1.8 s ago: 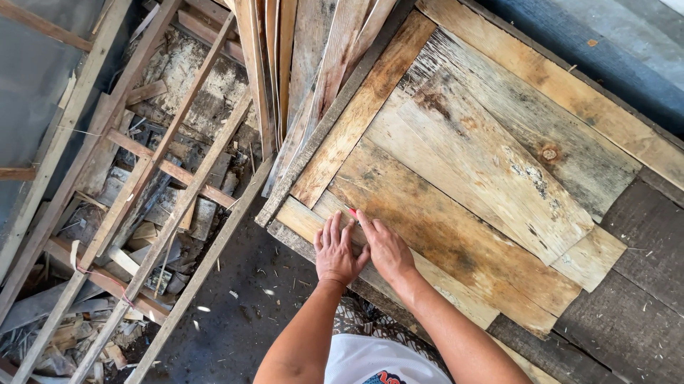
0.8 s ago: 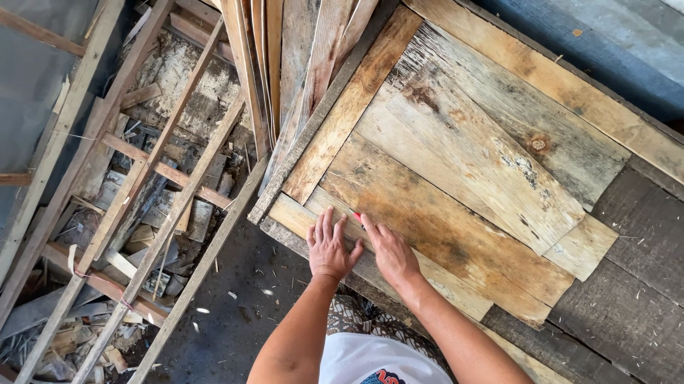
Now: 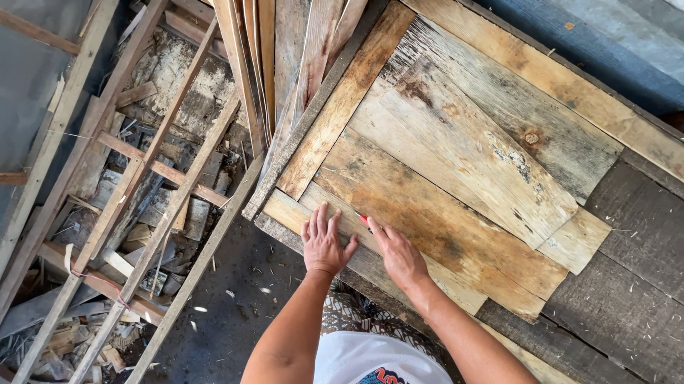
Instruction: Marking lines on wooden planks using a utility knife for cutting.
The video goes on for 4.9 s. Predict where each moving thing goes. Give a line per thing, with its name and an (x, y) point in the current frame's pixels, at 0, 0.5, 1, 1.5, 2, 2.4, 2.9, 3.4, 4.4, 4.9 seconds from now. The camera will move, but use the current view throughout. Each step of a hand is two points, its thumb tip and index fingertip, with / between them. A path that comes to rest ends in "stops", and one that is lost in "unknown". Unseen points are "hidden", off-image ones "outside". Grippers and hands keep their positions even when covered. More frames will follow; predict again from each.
red utility knife: (366, 221) (372, 224) (383, 231) (390, 235) (394, 241) (399, 242) (403, 248) (412, 253) (429, 266) (433, 267)
left hand: (356, 236)/(336, 210) (356, 235)/(336, 209) (356, 235)/(336, 209) (357, 235)/(337, 210) (358, 236)/(350, 210) (378, 243)/(369, 214) (379, 245)/(369, 216) (377, 244)/(368, 215) (377, 243)/(367, 215) (414, 269)/(411, 241)
right hand: (396, 243)/(372, 216) (402, 247)/(379, 220) (412, 256)/(390, 226) (420, 260)/(398, 230) (424, 266)/(402, 239) (423, 267)/(406, 237) (432, 276)/(413, 244) (440, 281)/(421, 251) (458, 295)/(439, 263) (461, 295)/(443, 263)

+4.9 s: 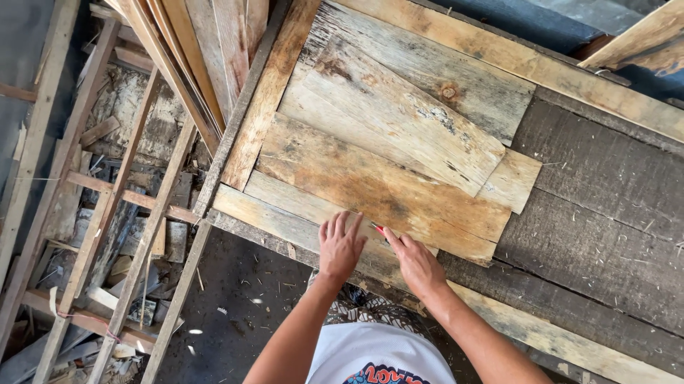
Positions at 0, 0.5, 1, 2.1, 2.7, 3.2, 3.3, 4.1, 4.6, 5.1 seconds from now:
red utility knife: (382, 231) (384, 234) (382, 232) (377, 226) (376, 228) (375, 226) (375, 227) (385, 230) (392, 234) (402, 239)
right hand: (412, 254)/(390, 226) (408, 258)/(390, 228) (412, 254)/(389, 227) (396, 243)/(384, 219) (395, 242)/(381, 222) (395, 241)/(381, 221) (397, 242)/(380, 222) (413, 248)/(390, 228) (421, 251)/(397, 228) (435, 258)/(408, 234)

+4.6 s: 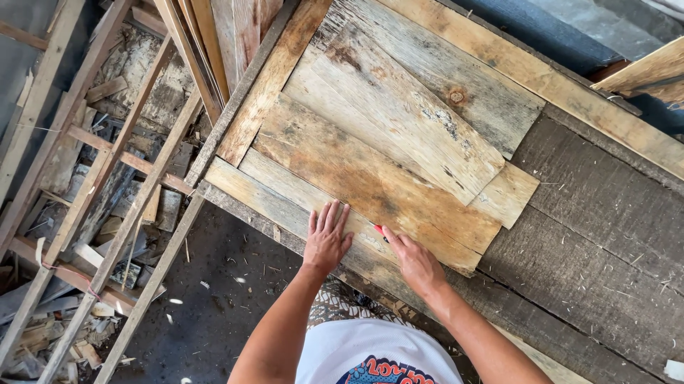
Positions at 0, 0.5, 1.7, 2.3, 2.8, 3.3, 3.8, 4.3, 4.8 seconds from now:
red utility knife: (381, 230) (390, 237) (411, 254) (427, 249) (390, 218) (394, 213) (399, 220) stops
left hand: (352, 233)/(346, 203) (351, 233)/(345, 204) (352, 235)/(341, 205) (373, 241)/(344, 203) (369, 237)/(340, 209) (340, 232)/(334, 212) (326, 228)/(328, 220) (322, 229)/(327, 217) (316, 230)/(331, 206)
right hand: (407, 251)/(387, 226) (421, 260)/(396, 233) (439, 276)/(420, 246) (427, 262)/(431, 243) (390, 228)/(397, 217) (375, 216)/(389, 200) (332, 206)/(335, 203) (337, 201)/(340, 201) (366, 200)/(362, 191)

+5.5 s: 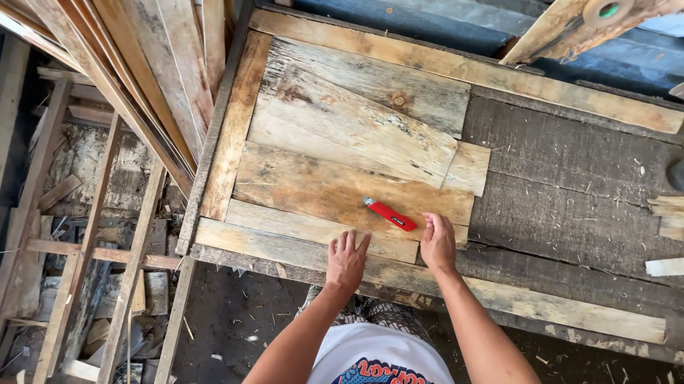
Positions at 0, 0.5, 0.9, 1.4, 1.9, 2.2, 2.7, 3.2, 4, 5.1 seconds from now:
red utility knife: (390, 214) (392, 212) (413, 202) (430, 241) (418, 250) (417, 248) (418, 245) (421, 243) (440, 247) (378, 228)
thin wood sliver: hidden (333, 216) (333, 216) (333, 216) (333, 216) (333, 216) (333, 216) (333, 216) (333, 216) (310, 198)
left hand: (364, 257)/(367, 233) (363, 258)/(373, 229) (360, 259)/(376, 227) (357, 262)/(374, 229) (356, 262)/(376, 229) (377, 257)/(377, 228) (374, 258)/(383, 228) (377, 259)/(383, 230) (377, 259)/(382, 230) (371, 254)/(366, 228)
right hand: (431, 225)/(427, 215) (391, 219)/(400, 197) (410, 214)/(417, 209) (430, 247)/(435, 239) (417, 259)/(415, 240) (417, 256)/(416, 241) (417, 253)/(411, 236) (424, 250)/(416, 238) (444, 253)/(436, 240) (384, 232)/(385, 221)

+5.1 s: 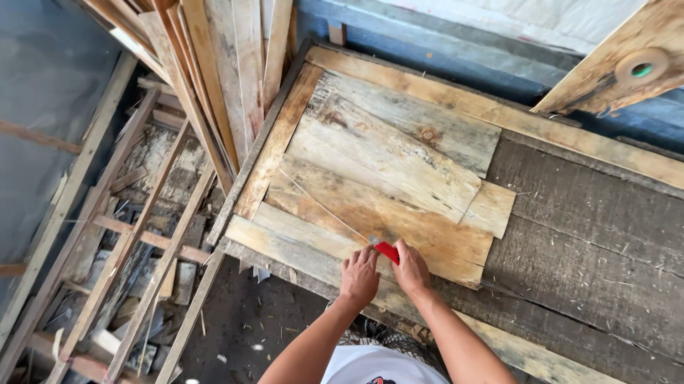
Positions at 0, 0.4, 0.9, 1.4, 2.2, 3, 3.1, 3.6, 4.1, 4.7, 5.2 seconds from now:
red utility knife: (388, 252) (416, 248) (436, 248) (453, 199) (479, 107) (459, 195) (456, 215) (440, 253) (434, 264) (434, 263) (376, 245)
thin wood sliver: (331, 214) (356, 210) (385, 204) (398, 169) (423, 81) hidden hidden hidden hidden hidden hidden
left hand: (378, 277)/(376, 250) (377, 265)/(377, 251) (393, 209)/(396, 208) (401, 165)/(404, 163) (423, 112)/(422, 112) (363, 192)/(362, 186) (349, 215)/(343, 198) (338, 239)/(316, 214) (338, 242)/(316, 213) (338, 241)/(315, 213) (329, 237)/(317, 212)
right hand: (394, 257)/(397, 247) (414, 255)/(420, 249) (434, 254)/(443, 245) (447, 188)/(442, 182) (474, 96)/(474, 94) (451, 188)/(447, 182) (446, 208)/(443, 202) (430, 252)/(427, 248) (426, 262)/(428, 257) (424, 260)/(425, 258) (379, 248)/(379, 233)

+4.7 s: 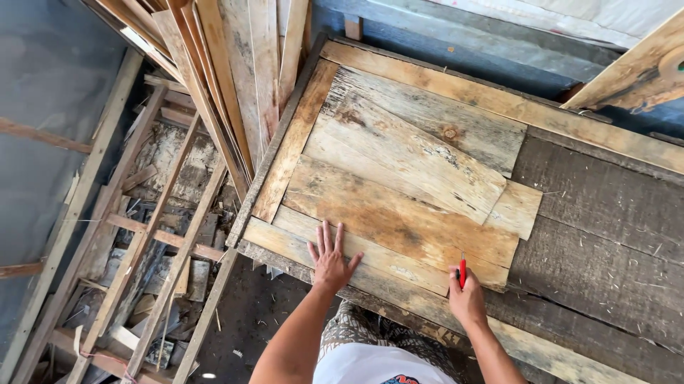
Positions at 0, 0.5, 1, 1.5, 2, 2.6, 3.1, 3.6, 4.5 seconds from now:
red utility knife: (463, 274) (403, 256) (371, 228) (352, 194) (349, 196) (331, 185) (333, 191) (334, 197) (340, 209)
left hand: (363, 252)/(339, 222) (353, 248)/(340, 222) (351, 247)/(334, 216) (352, 244)/(336, 214) (353, 244)/(337, 213) (353, 244)/(337, 211) (352, 242)/(337, 211) (351, 242)/(336, 213) (331, 230)/(302, 203)
right hand: (453, 272)/(453, 269) (406, 259)/(405, 243) (375, 238)/(374, 213) (355, 202)/(357, 174) (356, 202)/(358, 176) (339, 189)/(337, 165) (342, 193)/(337, 171) (343, 199)/(337, 175) (353, 214)/(341, 190)

